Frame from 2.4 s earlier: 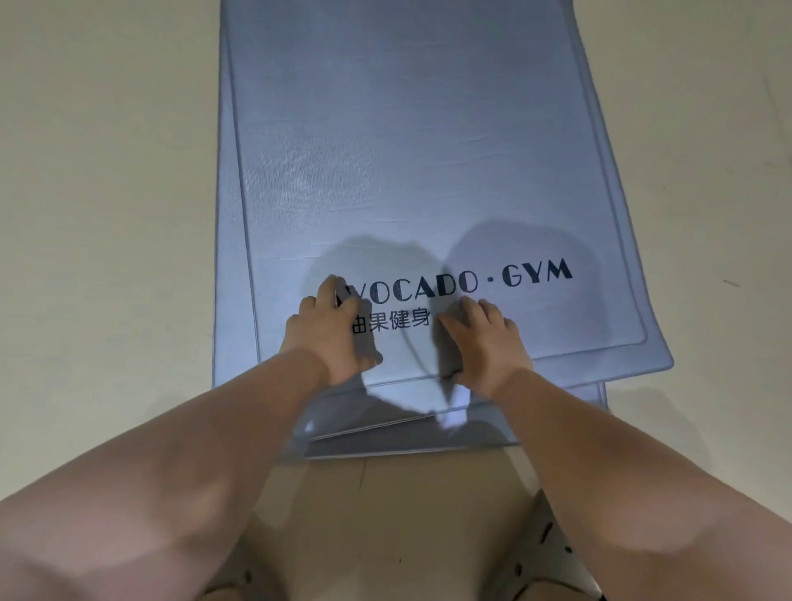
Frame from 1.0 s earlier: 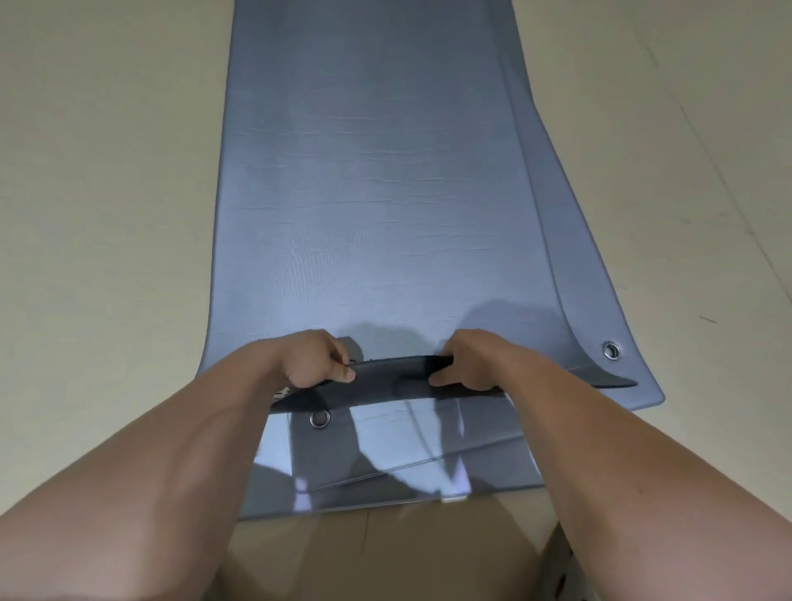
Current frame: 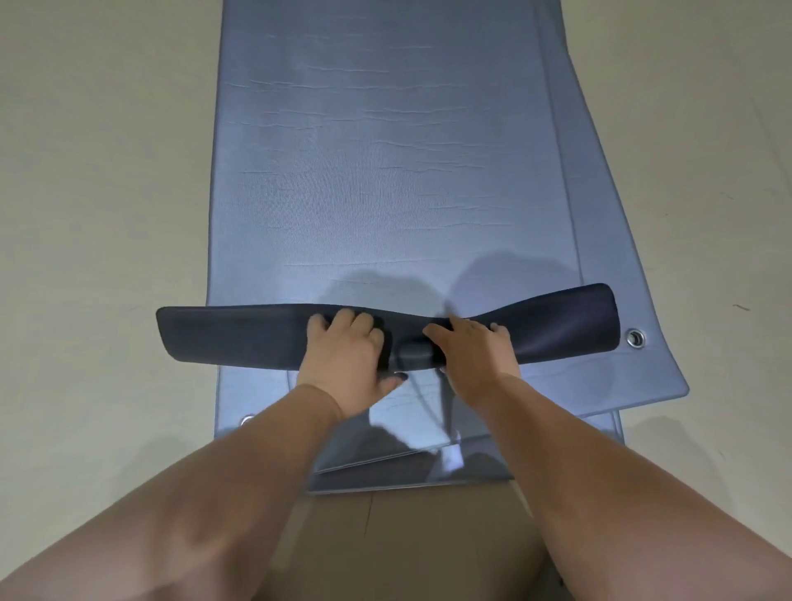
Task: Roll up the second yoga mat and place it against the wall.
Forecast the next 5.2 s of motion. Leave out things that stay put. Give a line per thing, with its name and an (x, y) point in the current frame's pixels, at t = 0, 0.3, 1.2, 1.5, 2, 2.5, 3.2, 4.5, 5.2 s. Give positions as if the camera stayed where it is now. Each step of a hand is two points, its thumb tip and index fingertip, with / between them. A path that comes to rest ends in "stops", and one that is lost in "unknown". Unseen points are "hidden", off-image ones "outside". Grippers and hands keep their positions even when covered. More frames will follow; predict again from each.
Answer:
grey yoga mat with black underside: (394, 266) (396, 274) (388, 306) (388, 310) (390, 322) (390, 317) (394, 288) (388, 221) (393, 281)
left hand: (392, 382)/(364, 359) (372, 360)/(366, 335) (352, 374)/(346, 368) (357, 330)/(344, 321) (362, 386)/(350, 341) (363, 339)/(362, 306) (399, 360)/(365, 279) (381, 295)/(364, 204) (401, 361)/(362, 272)
right hand: (452, 352)/(428, 324) (477, 372)/(444, 325) (448, 380)/(432, 349) (453, 362)/(436, 325) (436, 364)/(420, 315) (441, 344)/(423, 303) (442, 297)/(434, 252) (426, 249)/(404, 186) (442, 305)/(398, 260)

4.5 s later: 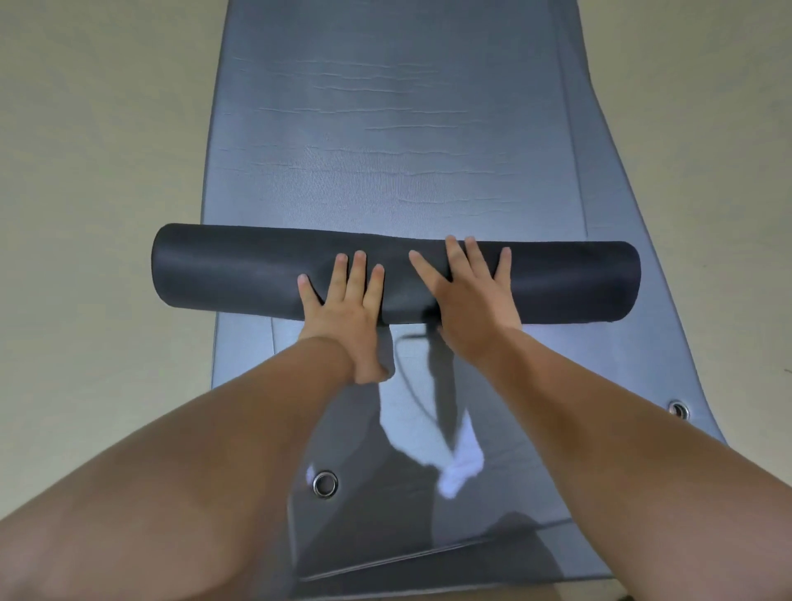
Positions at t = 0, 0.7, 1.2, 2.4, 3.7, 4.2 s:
grey yoga mat with black underside: (398, 275) (407, 357) (419, 349) (415, 269) (392, 352) (399, 314)
left hand: (392, 363)/(373, 261) (415, 453)/(372, 353) (434, 422)/(378, 308) (408, 348)/(388, 226) (400, 433)/(377, 301) (413, 381)/(382, 259)
right hand: (442, 309)/(419, 242) (464, 386)/(412, 330) (455, 370)/(444, 300) (471, 303)/(441, 230) (432, 415)/(422, 322) (427, 411)/(450, 306)

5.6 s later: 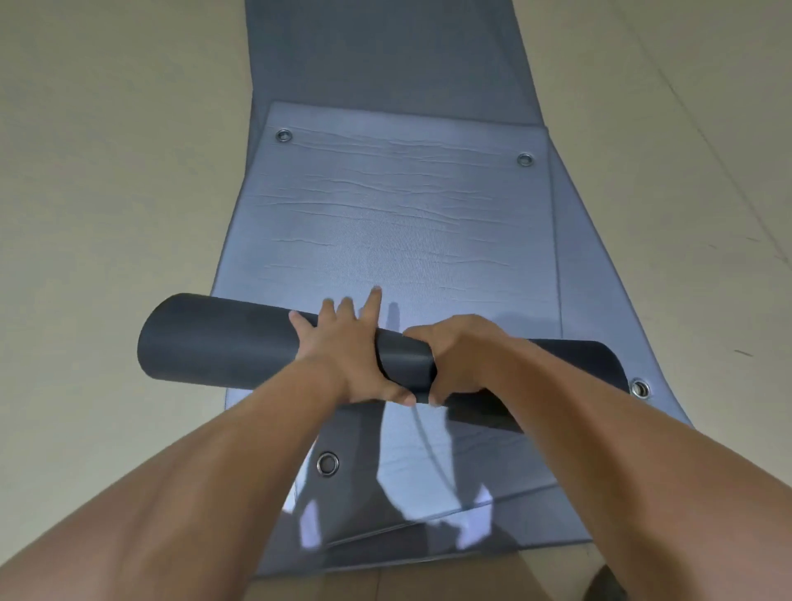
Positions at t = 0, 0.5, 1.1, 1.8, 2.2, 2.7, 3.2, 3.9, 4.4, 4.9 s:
grey yoga mat with black underside: (394, 351) (395, 329) (401, 293) (399, 261) (403, 285) (405, 365) (404, 335) (400, 293) (393, 265) (394, 239)
left hand: (416, 397)/(373, 290) (411, 393)/(385, 280) (424, 324)/(381, 243) (383, 300)/(380, 213) (388, 319)/(385, 259) (404, 425)/(386, 317) (388, 388)/(383, 306) (410, 369)/(376, 261) (394, 319)/(377, 216) (382, 290)/(380, 196)
right hand: (433, 399)/(407, 349) (417, 385)/(413, 297) (432, 358)/(441, 260) (438, 302)/(421, 219) (455, 319)/(422, 252) (475, 393)/(419, 334) (450, 344)/(437, 271) (458, 338)/(428, 239) (442, 348)/(448, 247) (454, 278)/(437, 191)

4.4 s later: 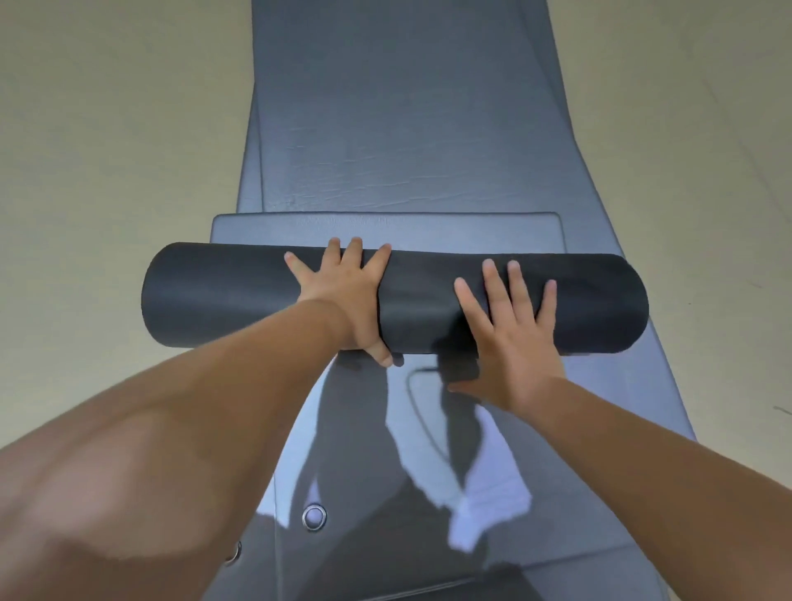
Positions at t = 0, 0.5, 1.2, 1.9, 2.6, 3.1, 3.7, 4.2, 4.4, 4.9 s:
grey yoga mat with black underside: (398, 300) (401, 269) (384, 367) (399, 346) (414, 322) (367, 379) (398, 273) hidden hidden hidden
left hand: (396, 362)/(383, 241) (385, 325)/(388, 219) (322, 369)/(374, 306) (377, 408)/(414, 275) (404, 335)/(393, 273) (370, 356)/(339, 354) (399, 245)/(331, 234) unknown
right hand: (448, 397)/(462, 283) (466, 315)/(453, 216) (429, 424)/(434, 338) (407, 434)/(438, 313) (445, 398)/(461, 276) (363, 453)/(424, 331) (386, 366)/(439, 244) unknown

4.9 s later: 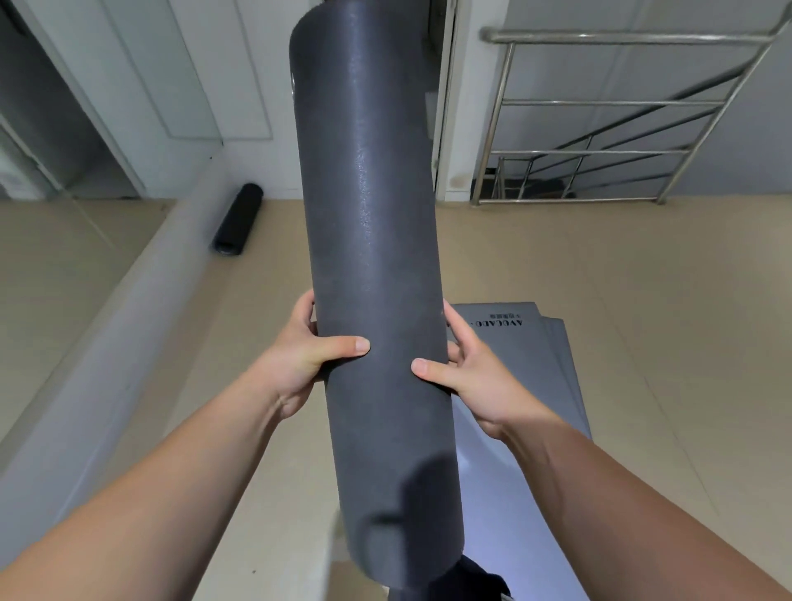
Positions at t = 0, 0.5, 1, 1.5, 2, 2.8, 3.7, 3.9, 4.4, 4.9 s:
grey yoga mat with black underside: (381, 304) (287, 143) (228, 102) (227, 80) (224, 91) (273, 202) (279, 227) (277, 226) (269, 221) (263, 218)
left hand: (369, 353)/(352, 293) (273, 149)/(265, 134) (214, 103)/(207, 88) (217, 78)/(211, 74) (214, 87)/(213, 90) (266, 190)/(265, 199) (271, 218)/(273, 222) (268, 217)/(265, 211) (269, 211)/(266, 207) (263, 211)/(261, 207)
right hand: (413, 369)/(429, 300) (303, 177)/(317, 144) (229, 112)/(247, 94) (227, 82)/(243, 74) (225, 91)/(237, 85) (271, 195)/(282, 194) (273, 220)/(288, 217) (268, 220)/(285, 215) (262, 218)/(277, 217) (257, 215)/(273, 214)

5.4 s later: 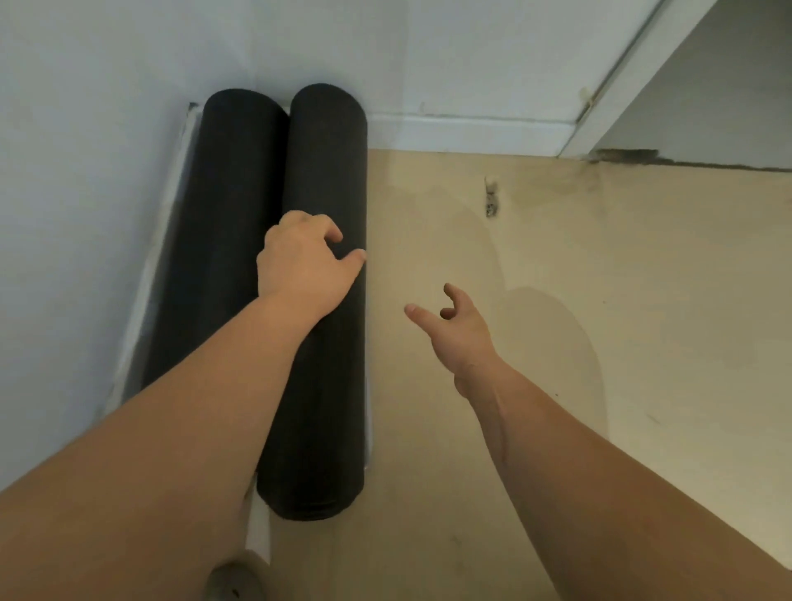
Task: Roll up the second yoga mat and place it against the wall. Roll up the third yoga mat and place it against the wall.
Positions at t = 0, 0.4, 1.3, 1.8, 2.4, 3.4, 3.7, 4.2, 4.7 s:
left hand: (363, 249)/(339, 237) (791, 151)/(594, 122) unknown
right hand: (406, 304)/(445, 284) outside unknown

